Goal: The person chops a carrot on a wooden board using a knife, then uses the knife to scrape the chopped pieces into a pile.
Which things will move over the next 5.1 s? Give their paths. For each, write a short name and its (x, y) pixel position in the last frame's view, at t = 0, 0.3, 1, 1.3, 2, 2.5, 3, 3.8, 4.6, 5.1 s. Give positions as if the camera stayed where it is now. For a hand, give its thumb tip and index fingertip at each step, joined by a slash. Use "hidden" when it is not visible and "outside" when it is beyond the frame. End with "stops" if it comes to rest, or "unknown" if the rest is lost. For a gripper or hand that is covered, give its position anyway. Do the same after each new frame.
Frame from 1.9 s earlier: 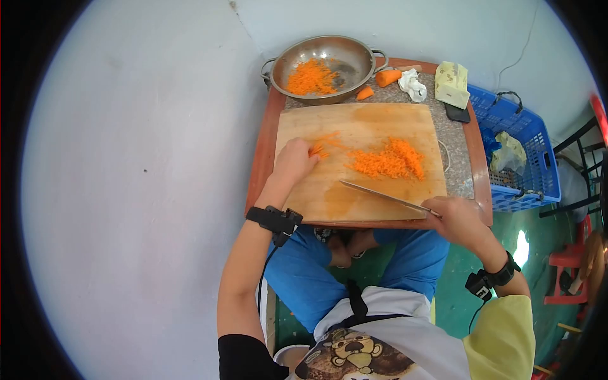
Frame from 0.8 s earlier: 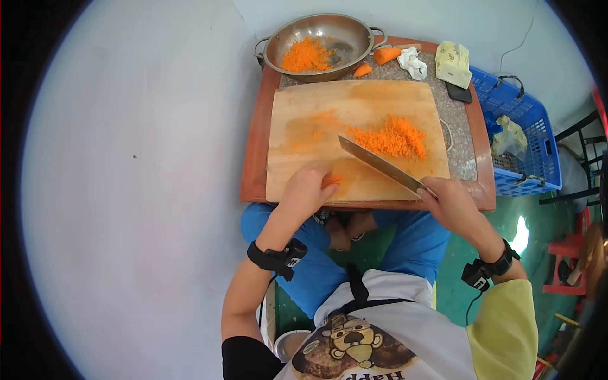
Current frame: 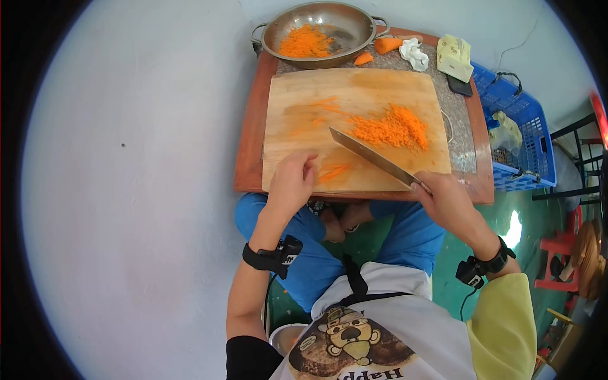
steel cleaver knife: (379, 161) (379, 161) (374, 163) (355, 168) (362, 162) (357, 166) (372, 161) (364, 165) (357, 163) (357, 158)
small bunch of carrot strips: (331, 173) (331, 173) (331, 173) (331, 170) (333, 170) (333, 174) (335, 174) (340, 168) stops
left hand: (313, 169)/(314, 159) (315, 165)/(316, 158) (333, 180)/(326, 166) (333, 176)/(324, 164) (337, 177)/(331, 164) (325, 181)/(322, 176) (336, 180)/(332, 168) (337, 173)/(335, 173) stops
right hand: (417, 187)/(419, 187) (417, 186)/(420, 187) (412, 190)/(415, 190) (394, 193)/(398, 195) (402, 188)/(406, 189) (397, 191)/(402, 195) (411, 188)/(414, 190) (406, 188)/(411, 189) (401, 186)/(407, 186) (399, 183)/(404, 182)

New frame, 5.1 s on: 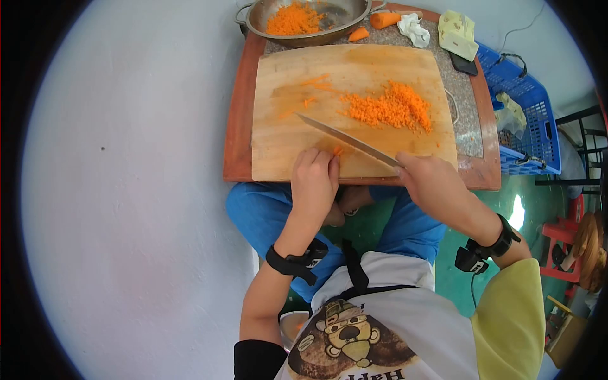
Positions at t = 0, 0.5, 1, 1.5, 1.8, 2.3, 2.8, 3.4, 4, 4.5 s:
steel cleaver knife: (353, 142) (353, 151) (348, 145) (344, 147) (343, 144) (344, 145) (344, 146) (335, 145) stops
right hand: (401, 170)/(407, 169) (403, 180)/(407, 177) (397, 176)/(402, 172) (390, 175)/(398, 173) (394, 174)/(400, 172) (392, 174)/(399, 174) (391, 174)/(398, 173) (384, 176)/(388, 171) stops

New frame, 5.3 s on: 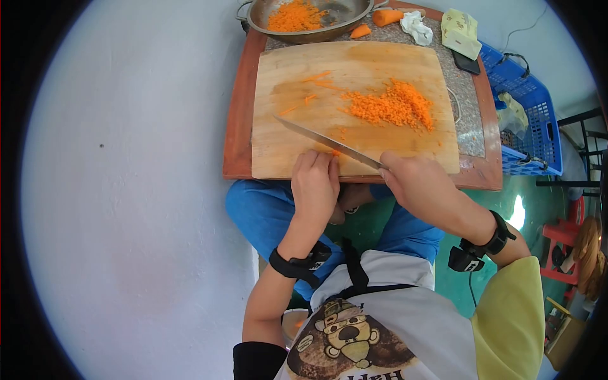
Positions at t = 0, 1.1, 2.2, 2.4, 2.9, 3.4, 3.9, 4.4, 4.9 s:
steel cleaver knife: (333, 144) (332, 143) (329, 144) (331, 138) (328, 145) (325, 153) (325, 157) (329, 157) (329, 153)
left hand: (332, 160)/(330, 157) (332, 161)/(329, 162) (332, 162)/(328, 163) (332, 162)/(329, 164) (332, 161)/(328, 163) (330, 164)/(328, 160) (330, 178)/(329, 164) (329, 175)/(328, 161) (328, 166)/(329, 158)
right hand: (387, 173)/(392, 171) (383, 170)/(390, 169) (378, 169)/(385, 167) (386, 171)/(389, 163) (387, 174)/(390, 166) (392, 180)/(390, 170) (399, 182)/(386, 158) (398, 183)/(396, 170) (391, 175)/(390, 169)

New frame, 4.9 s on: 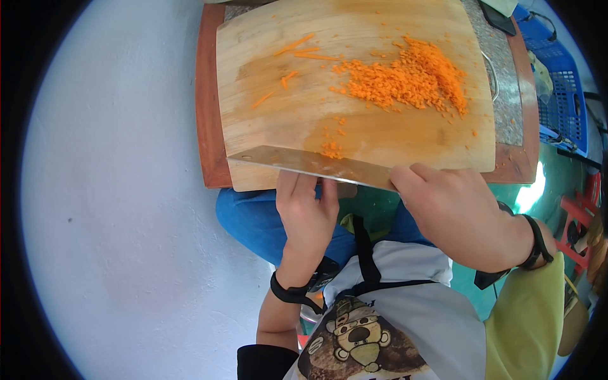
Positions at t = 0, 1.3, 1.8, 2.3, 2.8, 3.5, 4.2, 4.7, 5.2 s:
steel cleaver knife: (321, 167) (320, 164) (333, 157) (330, 165) (331, 157) (324, 163) (319, 171) (319, 159) (321, 175)
left hand: (324, 173)/(324, 164) (327, 167)/(323, 169) (325, 170)/(319, 169) (323, 174)/(319, 172) (323, 175)/(319, 175) (321, 177)/(320, 176) stops
right hand: (410, 195)/(409, 189) (404, 200)/(415, 198) (409, 194)/(417, 189) (402, 200)/(412, 196) (403, 194)/(414, 188) (400, 198)/(413, 195) (394, 204)/(410, 202) (390, 193)/(404, 189) (393, 206)/(410, 203)

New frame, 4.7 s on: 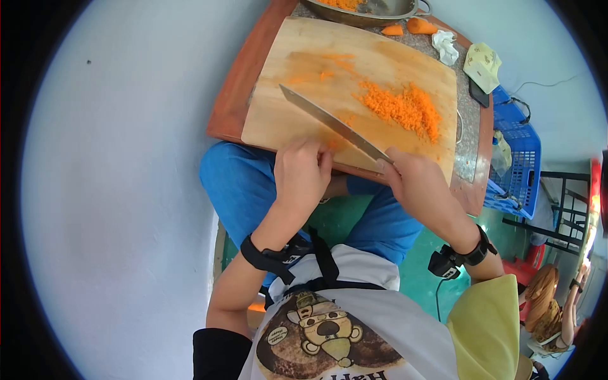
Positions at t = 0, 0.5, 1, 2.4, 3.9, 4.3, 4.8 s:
steel cleaver knife: (340, 128) (338, 140) (341, 134) (331, 138) (356, 134) stops
right hand: (384, 165)/(394, 167) (385, 174)/(396, 176) (386, 170)/(396, 174) (377, 174)/(388, 177) (405, 180)/(405, 175) stops

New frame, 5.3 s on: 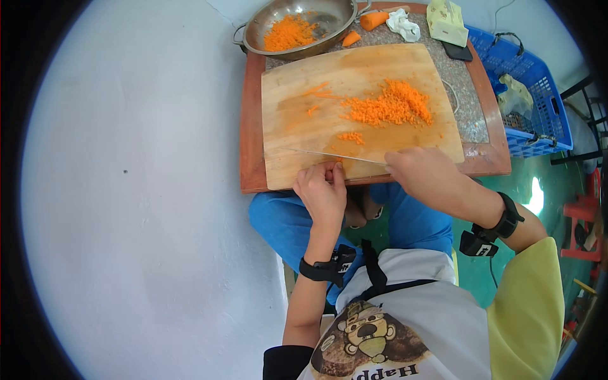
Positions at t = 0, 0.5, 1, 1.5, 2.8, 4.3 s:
small bunch of carrot strips: (339, 161) (338, 161) (339, 162) (338, 164) (336, 165) (326, 167)
left hand: (338, 165)/(334, 168) (337, 166)/(334, 168) (338, 166)/(334, 168) (338, 168)/(334, 169) (336, 170)/(333, 169) (326, 173)/(324, 172)
right hand: (400, 173)/(401, 169) (395, 169)/(402, 170) (389, 171)/(392, 170) (392, 173)/(400, 174) (392, 177)/(399, 178) (387, 174)/(398, 176)

